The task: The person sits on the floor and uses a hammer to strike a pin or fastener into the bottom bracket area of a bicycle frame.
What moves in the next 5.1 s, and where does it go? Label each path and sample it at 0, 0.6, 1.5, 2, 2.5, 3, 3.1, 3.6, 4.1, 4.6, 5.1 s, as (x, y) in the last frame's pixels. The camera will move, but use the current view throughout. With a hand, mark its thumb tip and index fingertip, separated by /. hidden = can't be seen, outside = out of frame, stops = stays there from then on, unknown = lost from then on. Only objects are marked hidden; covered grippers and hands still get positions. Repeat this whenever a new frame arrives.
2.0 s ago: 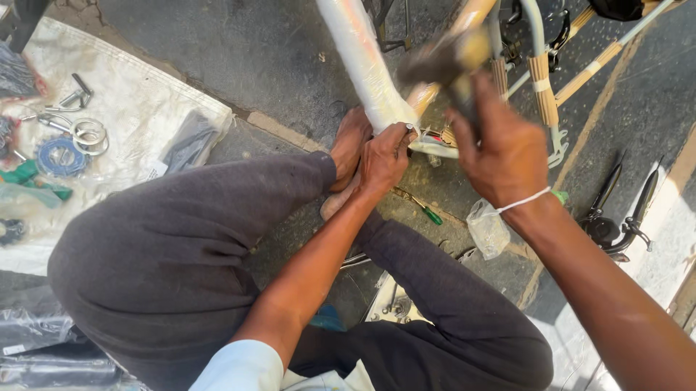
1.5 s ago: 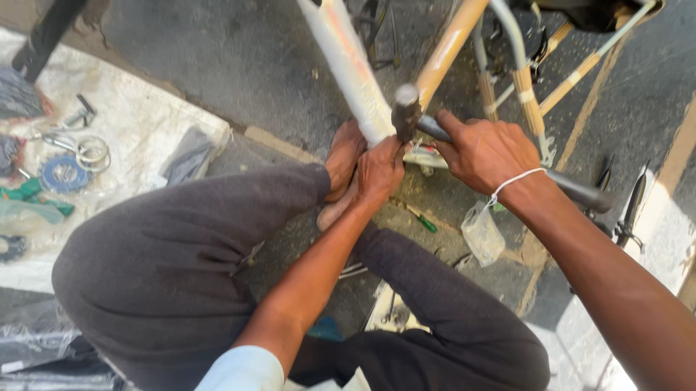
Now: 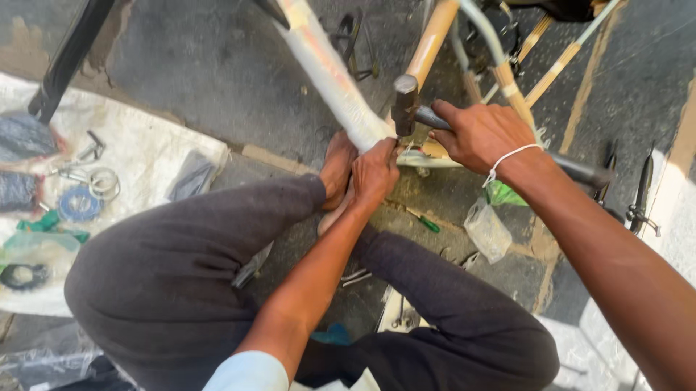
steel hammer: (451, 123) (482, 80) (493, 137) (513, 118) (507, 129) (490, 152) (527, 132) (542, 159) (507, 176) (555, 170) (546, 173)
right hand: (440, 132)/(444, 105) (456, 90)/(472, 61) (447, 138)/(453, 111) (456, 124)/(473, 100) (453, 127)/(468, 105) (444, 154)/(452, 131) (459, 134)/(473, 116) (466, 135)/(477, 124) (454, 150)/(463, 135) (468, 148)/(484, 131) (471, 152)/(480, 145)

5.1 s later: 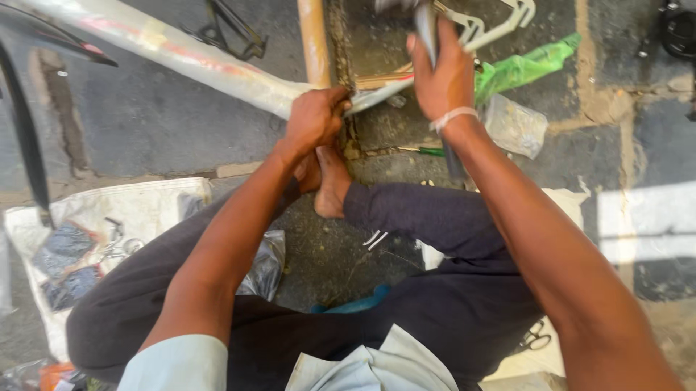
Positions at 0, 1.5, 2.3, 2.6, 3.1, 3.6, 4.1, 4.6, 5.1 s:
steel hammer: (427, 35) (414, 142) (421, 153) stops
long steel nail: hidden (143, 141) (131, 141) (122, 142) (137, 138) (165, 138) (171, 137) (172, 138) (182, 137)
left hand: (350, 101)/(347, 99) (142, 135)/(159, 145) (117, 137)/(148, 144) (106, 137)/(139, 144) (126, 133)/(148, 129) (155, 133)/(165, 120) (164, 129)/(174, 120) (163, 131)/(174, 120) (175, 130)/(185, 125)
right hand: (411, 49)/(422, 35) (412, 148)/(417, 133) (361, 102)/(382, 103) (353, 103)/(374, 97) (351, 108)/(361, 103) (347, 107)/(361, 100) (353, 113)/(349, 88) (352, 110)/(352, 98) (349, 109)/(354, 101)

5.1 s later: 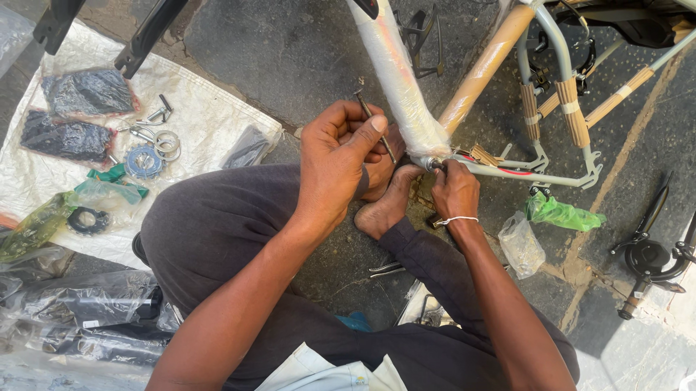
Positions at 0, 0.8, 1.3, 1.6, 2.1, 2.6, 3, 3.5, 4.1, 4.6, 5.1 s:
left hand: (381, 120)/(383, 118) (373, 124)/(373, 114) (384, 262)/(382, 252) (343, 288)/(342, 281) (326, 282)/(323, 280) (314, 282)/(311, 280) (326, 277)/(322, 276) (338, 277)/(334, 275) (329, 261)/(324, 260) (345, 266)/(342, 269) (348, 266)/(348, 267)
right hand: (439, 169)/(445, 165) (440, 171)/(446, 159) (496, 291)/(508, 277) outside (368, 307)/(368, 300) (352, 312)/(348, 310) (396, 351)/(389, 353) outside/(413, 373) (405, 379)/(412, 379) (392, 330)/(405, 338) (407, 322)/(407, 324)

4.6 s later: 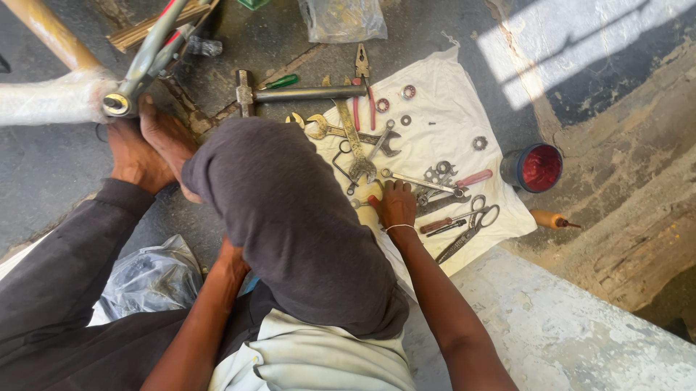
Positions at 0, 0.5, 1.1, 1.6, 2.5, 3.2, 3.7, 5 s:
steel hammer: (288, 95) (288, 95) (288, 95) (288, 95) (280, 89) (328, 126) (301, 126) (289, 108)
long steel nail: hidden hidden hidden hidden (229, 140) (252, 120) stops
metal tongue-and-groove pliers: (294, 121) (294, 121) (294, 121) (285, 136) hidden hidden hidden hidden
left hand: (264, 212)/(273, 213) (188, 235)/(200, 232) (280, 159)/(290, 160) (222, 154)/(226, 157) (234, 157)/(232, 155) (250, 135)/(245, 132) stops
right hand: (368, 197)/(385, 188) (381, 173)/(386, 173) (310, 150)/(310, 145) (304, 158)/(275, 143) (310, 99)/(313, 77) (340, 137)/(344, 153) (311, 143)/(330, 154) (299, 123)/(313, 120)

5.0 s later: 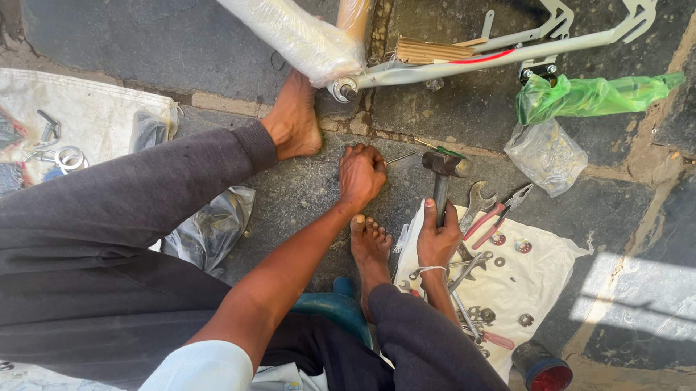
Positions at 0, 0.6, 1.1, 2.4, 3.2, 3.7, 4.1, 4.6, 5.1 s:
steel hammer: (440, 192) (432, 187) (425, 197) (430, 222) (429, 203) (419, 238) (427, 228) (479, 237) (545, 249)
long steel nail: (397, 160) (395, 161) (394, 165) (397, 170) (399, 168) (396, 167) (375, 178) (272, 229) (256, 259)
left hand: (381, 162)/(380, 160) (384, 162)/(381, 162) (384, 168)/(380, 167) (389, 182)/(378, 172) (392, 173)/(381, 169) (382, 180)/(379, 173) (367, 186)/(368, 177) (260, 224)/(263, 202) (237, 253)/(258, 245)
right hand: (430, 201)/(437, 202) (422, 198)/(430, 195) (415, 203)/(424, 198) (423, 232)/(417, 239) (421, 211)/(427, 213) (414, 245)/(407, 256) (409, 231)/(410, 240) (314, 131)/(359, 119) (362, 149)/(334, 177)

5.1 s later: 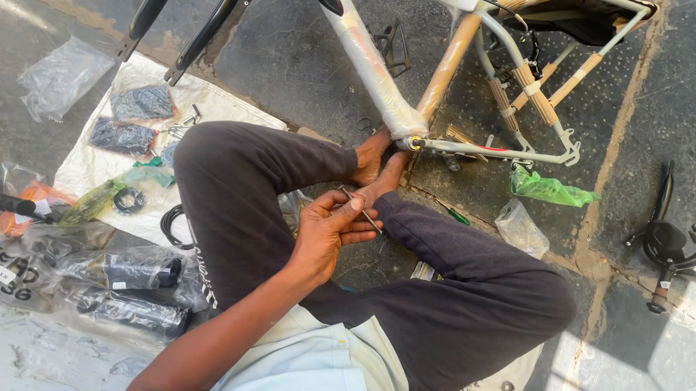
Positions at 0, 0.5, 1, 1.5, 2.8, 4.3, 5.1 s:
steel hammer: (523, 308) (586, 322) (589, 333) (565, 322) (583, 338) (530, 246) (482, 188)
long steel nail: (361, 210) (387, 189) (398, 192) (395, 191) (420, 131) hidden (402, 140)
left hand: (356, 198)/(361, 204) (385, 182)/(390, 180) (390, 182)/(397, 185) (386, 181)/(392, 185) (425, 134)/(421, 133) (426, 142)/(418, 142) (411, 142)/(410, 140)
right hand: (404, 194)/(371, 217) (561, 339)/(552, 352) (562, 327)/(555, 341) (541, 317)/(537, 323) (546, 349)/(545, 362) (502, 254)/(499, 260) (463, 202)/(465, 210)

